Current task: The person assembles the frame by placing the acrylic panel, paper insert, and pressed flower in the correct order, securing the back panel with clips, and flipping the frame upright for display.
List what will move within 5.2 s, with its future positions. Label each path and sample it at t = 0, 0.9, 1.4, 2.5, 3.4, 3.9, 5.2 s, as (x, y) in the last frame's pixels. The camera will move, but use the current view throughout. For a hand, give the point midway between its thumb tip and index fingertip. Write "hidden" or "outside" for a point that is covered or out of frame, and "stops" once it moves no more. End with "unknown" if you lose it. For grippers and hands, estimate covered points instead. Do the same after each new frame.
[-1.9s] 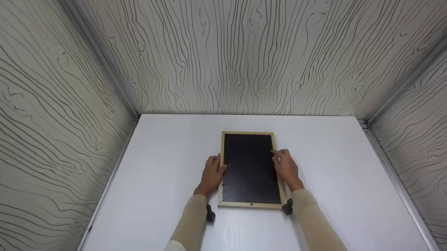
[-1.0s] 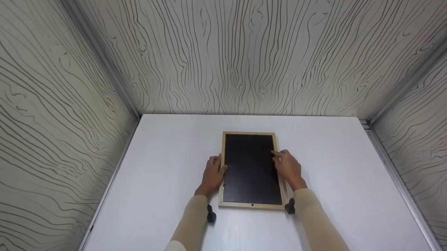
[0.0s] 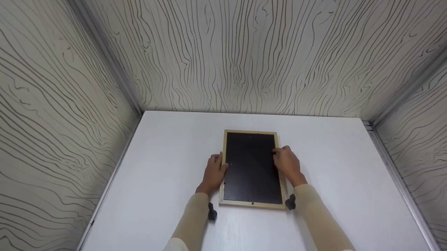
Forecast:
right hand: (280, 158) (266, 142) (264, 143) stops

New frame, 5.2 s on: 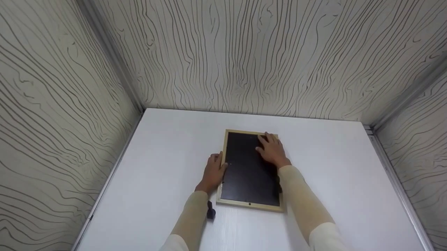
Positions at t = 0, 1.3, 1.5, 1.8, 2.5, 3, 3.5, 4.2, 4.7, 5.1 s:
left hand: (229, 162) (229, 173) (229, 176) (228, 175) (228, 177) (229, 176) (232, 173) (229, 169) (230, 167) (232, 166)
right hand: (263, 147) (285, 176) (282, 179) (283, 179) (284, 180) (284, 179) (287, 176) (286, 174) (285, 173) (276, 162)

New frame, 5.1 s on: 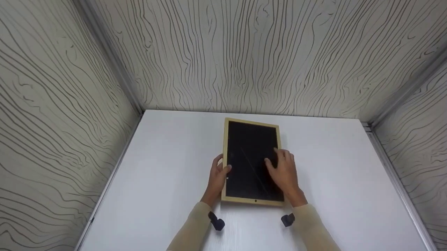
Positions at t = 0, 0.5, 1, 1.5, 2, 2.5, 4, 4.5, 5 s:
wooden picture frame with black back: (253, 162) (254, 160) (251, 156) (251, 145) (250, 135) (248, 129) (259, 137) stops
left hand: (232, 165) (233, 164) (231, 160) (232, 152) (232, 150) (230, 152) (235, 162) stops
right hand: (275, 160) (262, 163) (260, 159) (261, 152) (262, 147) (261, 150) (267, 160) (267, 161) (257, 159)

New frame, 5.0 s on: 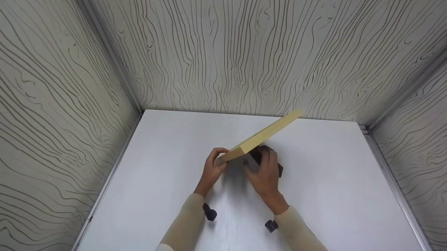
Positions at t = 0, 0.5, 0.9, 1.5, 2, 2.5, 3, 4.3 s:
left hand: (233, 162) (236, 163) (238, 165) (249, 167) (257, 169) (262, 172) (270, 177) (232, 134)
right hand: (257, 160) (246, 158) (250, 156) (264, 153) (271, 152) (281, 149) (288, 145) (283, 160)

